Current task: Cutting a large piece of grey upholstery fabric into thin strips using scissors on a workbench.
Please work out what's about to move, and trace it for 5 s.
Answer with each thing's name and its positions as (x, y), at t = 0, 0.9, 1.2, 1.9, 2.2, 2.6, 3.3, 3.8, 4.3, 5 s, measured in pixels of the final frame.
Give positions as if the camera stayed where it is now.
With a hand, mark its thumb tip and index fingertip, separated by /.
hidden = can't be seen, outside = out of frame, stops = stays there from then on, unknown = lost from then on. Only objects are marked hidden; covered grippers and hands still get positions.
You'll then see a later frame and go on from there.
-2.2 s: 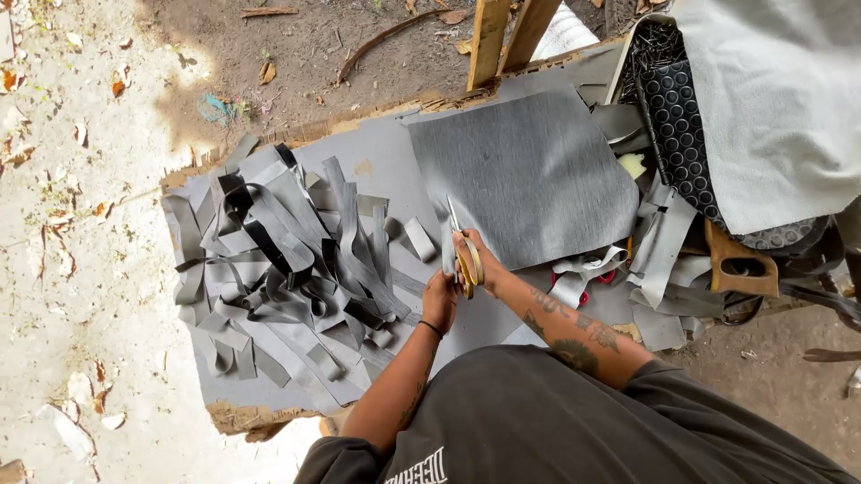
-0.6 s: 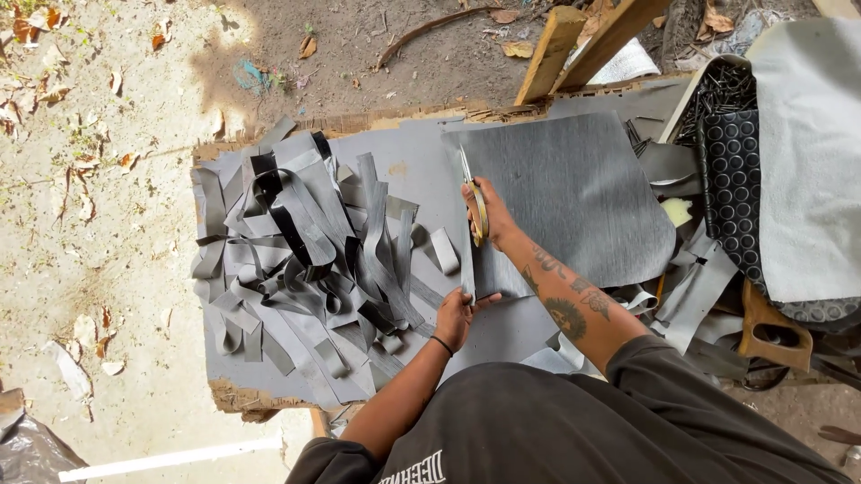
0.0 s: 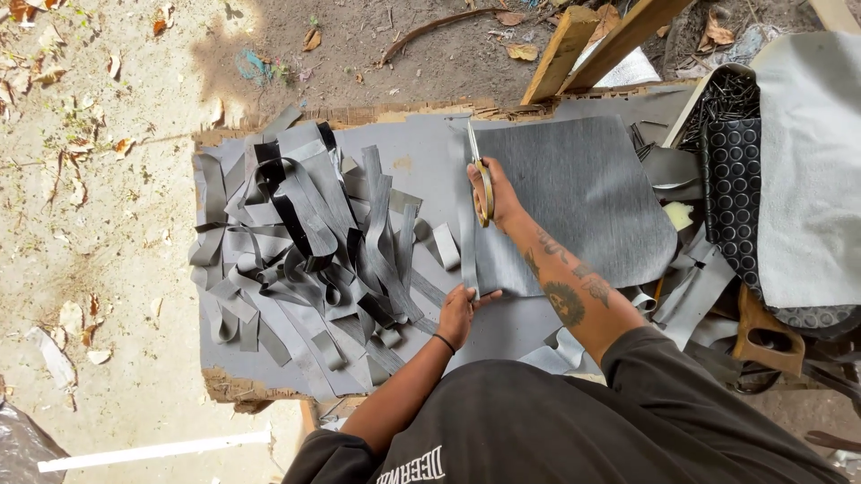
gold-handled scissors: (482, 183) (508, 339) (501, 342) (500, 355) (493, 351) (490, 335) (488, 298) (486, 276) (481, 238) (484, 207)
grey fabric sheet: (572, 202) (564, 223) (564, 223) (560, 228) (550, 225) (547, 219) (547, 221) (552, 215) (559, 206) (570, 214)
grey fabric strip: (464, 222) (455, 205) (443, 198) stops
left hand: (473, 289)/(462, 303) (464, 284)/(468, 283) (453, 300)/(454, 294) (487, 296)/(481, 300) (481, 295)/(477, 298) (468, 293)/(458, 300) (470, 303)/(460, 311) (465, 301)/(469, 296) (460, 297)/(471, 279) (457, 306)/(467, 290)
right hand: (469, 165)/(472, 163) (501, 324)/(494, 318) (497, 321)/(488, 322) (494, 333)/(493, 317) (490, 330)/(488, 311) (488, 317)/(487, 297) (484, 277)/(485, 259) (481, 257)/(483, 236) (480, 219)/(482, 201) (479, 183)/(487, 170)

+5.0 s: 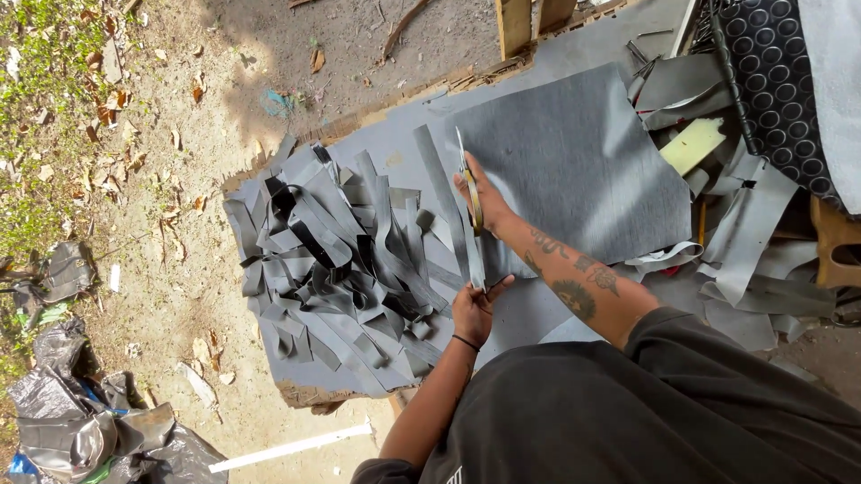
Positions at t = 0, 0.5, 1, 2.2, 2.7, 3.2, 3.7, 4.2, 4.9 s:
gold-handled scissors: (471, 191) (472, 182) (494, 235) (506, 329) (506, 309) (501, 274) (491, 235) (478, 204) (473, 174)
grey fabric sheet: (572, 172) (579, 179) (570, 184) (549, 204) (549, 205) (555, 192) (555, 189) (556, 184) (563, 186)
black-backed fabric strip: hidden (477, 239) (453, 204) (446, 194) stops
left hand: (478, 293)/(486, 275) (484, 300)/(493, 283) (490, 279)/(478, 265) (486, 269)/(481, 278) (487, 276)/(485, 288) (485, 281)/(483, 281) (484, 280)/(489, 271) (481, 291)/(490, 272) (485, 292)/(495, 278)
right hand: (454, 169)/(468, 151) (455, 157)/(465, 144) (479, 220)/(484, 195) (493, 307)/(497, 286) (496, 289)/(500, 269) (491, 253)/(495, 232) (480, 213)/(486, 193) (468, 185)/(476, 167) (458, 151)/(468, 136)

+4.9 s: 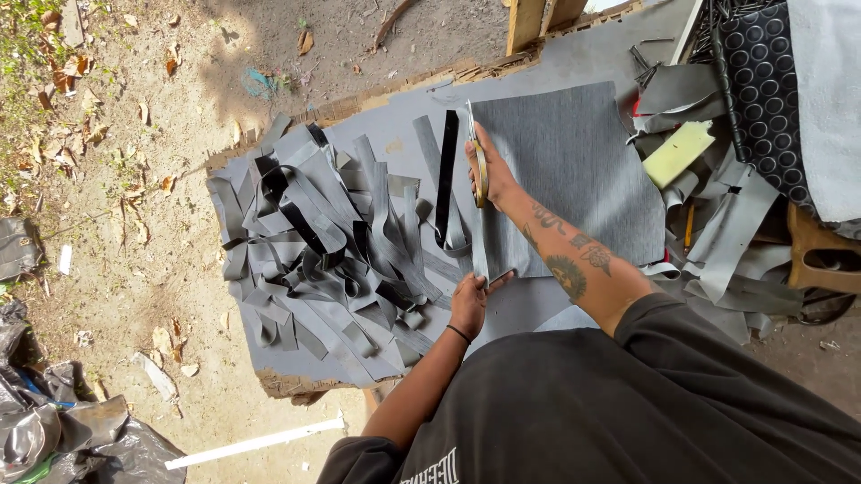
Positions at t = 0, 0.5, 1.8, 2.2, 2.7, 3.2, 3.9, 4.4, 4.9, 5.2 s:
gold-handled scissors: (478, 164) (527, 286) (515, 336) (514, 324) (513, 285) (518, 258) (526, 204) (518, 207) (631, 306) (684, 345)
grey fabric sheet: (568, 180) (557, 185) (556, 222) (557, 216) (565, 225) (581, 237) (580, 244) (554, 252) (548, 390) (589, 242)
grey fabric strip: (478, 229) (463, 205) (468, 223) stops
grey fabric strip: hidden hidden hidden hidden hidden hidden (501, 254) (475, 242) (434, 228) (434, 228)
left hand: (480, 282)/(490, 269) (485, 251)/(483, 252) (506, 284)/(496, 304) (489, 283)/(489, 297) (493, 294)/(490, 308) (502, 312)/(509, 315) (497, 319)/(509, 305) (480, 318)/(488, 298) (503, 411)/(506, 359) (559, 213)/(567, 187)
right hand: (466, 140)/(474, 126) (513, 267)/(507, 247) (508, 317)/(509, 291) (507, 303)/(507, 277) (513, 263)/(510, 242) (518, 235)/(520, 212) (529, 181)/(534, 160) (513, 184)/(515, 162) (641, 293)/(629, 262) (701, 340)/(689, 288)

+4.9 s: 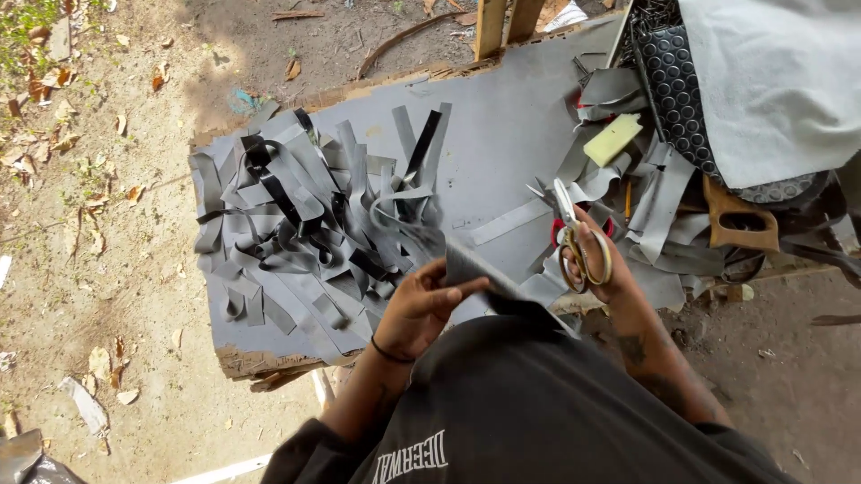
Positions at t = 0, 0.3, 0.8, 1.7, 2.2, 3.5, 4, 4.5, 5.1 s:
gold-handled scissors: (577, 242) (621, 264) (557, 286) (484, 279) (477, 282) (456, 232) (450, 215) (457, 195) (459, 174)
grey fabric sheet: (504, 286) (543, 166) (558, 92) (502, 162) (499, 161) (494, 190) (506, 198) (518, 211) (511, 211)
left hand: (464, 296)/(467, 259) (507, 101)/(513, 79) (487, 152)/(487, 157) (459, 231)/(465, 240) (455, 229)/(454, 238) (443, 263)/(452, 256) (444, 276)/(454, 259) (452, 284)/(461, 265) (445, 288)/(457, 267)
right hand: (584, 223)/(575, 208) (632, 249)/(623, 219) (551, 277)/(552, 248) (474, 258)/(475, 250) (467, 258)/(467, 247) (450, 205)/(451, 196) (441, 187)/(447, 178) (451, 162)/(456, 158) (452, 143)/(458, 143)

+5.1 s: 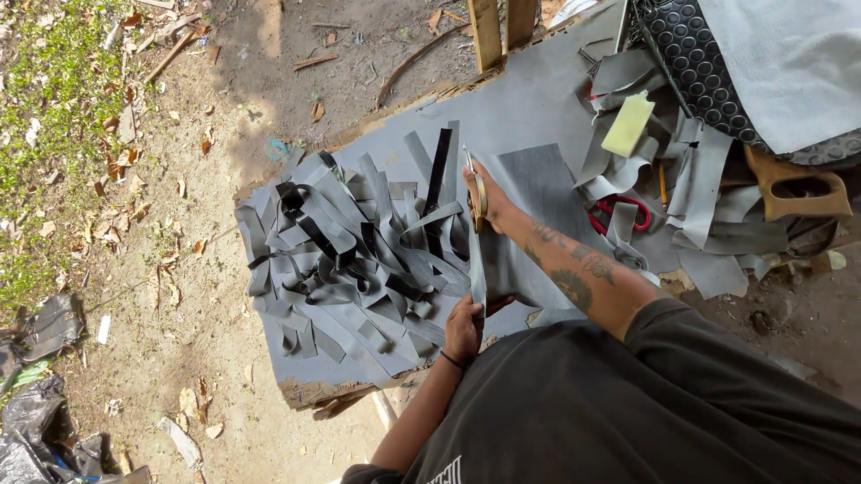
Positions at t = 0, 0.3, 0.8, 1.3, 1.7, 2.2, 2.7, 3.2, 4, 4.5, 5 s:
gold-handled scissors: (476, 194) (493, 197) (674, 261) (572, 287) (537, 286) (522, 297) (516, 291) (509, 282) (508, 257) (496, 229) (489, 205)
grey fabric sheet: (535, 222) (527, 227) (554, 183) (558, 91) (524, 167) (516, 177) (510, 180) (509, 193) (533, 214) (542, 215) (538, 223)
grey fabric strip: (476, 262) (451, 274) hidden hidden hidden hidden hidden hidden hidden hidden hidden
left hand: (479, 308)/(489, 285) (456, 280)/(466, 282) (515, 143)/(519, 148) (530, 163)/(521, 148) (504, 238)/(498, 235) (494, 253)/(492, 247) (488, 251)/(489, 256) (488, 250)/(490, 254) (495, 283)/(492, 296) (497, 283)/(493, 297) (491, 306)/(514, 294)
right hand: (464, 166)/(471, 163) (480, 172)/(483, 166) (677, 242)/(664, 217) (558, 282)/(560, 247) (521, 271)/(525, 251) (505, 278)/(504, 261) (500, 266)/(500, 255) (497, 259)/(497, 246) (502, 232)/(500, 217) (488, 208)/(491, 192) (480, 182)/(486, 169)

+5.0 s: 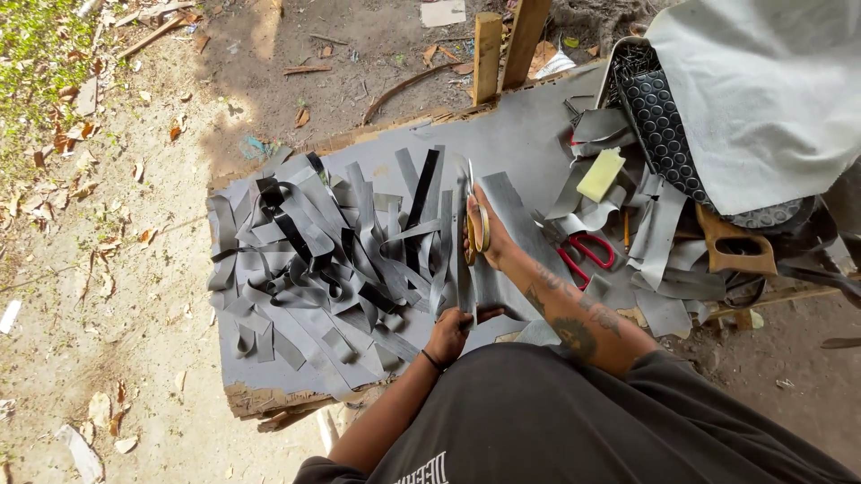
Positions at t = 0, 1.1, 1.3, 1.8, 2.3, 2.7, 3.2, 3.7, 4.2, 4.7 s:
gold-handled scissors: (475, 219) (581, 272) (589, 305) (550, 319) (513, 317) (496, 311) (490, 295) (489, 299) stops
grey fabric sheet: (518, 242) (500, 277) (523, 210) (555, 121) (504, 182) (495, 188) (492, 194) (489, 192) stops
left hand: (466, 318)/(489, 308) (470, 254)/(473, 247) (496, 168)/(493, 163) (511, 179)/(505, 175) (482, 247)/(470, 240) (468, 252)/(460, 242) (470, 256)/(459, 247) (466, 256)/(462, 249) (462, 250)/(463, 259) (465, 257)/(458, 266)
right hand: (471, 196)/(476, 186) (581, 253)/(577, 238) (593, 283)/(588, 265) (542, 308)/(545, 284) (499, 298)/(504, 286) (481, 293)/(486, 280) (477, 277)/(481, 264) stops

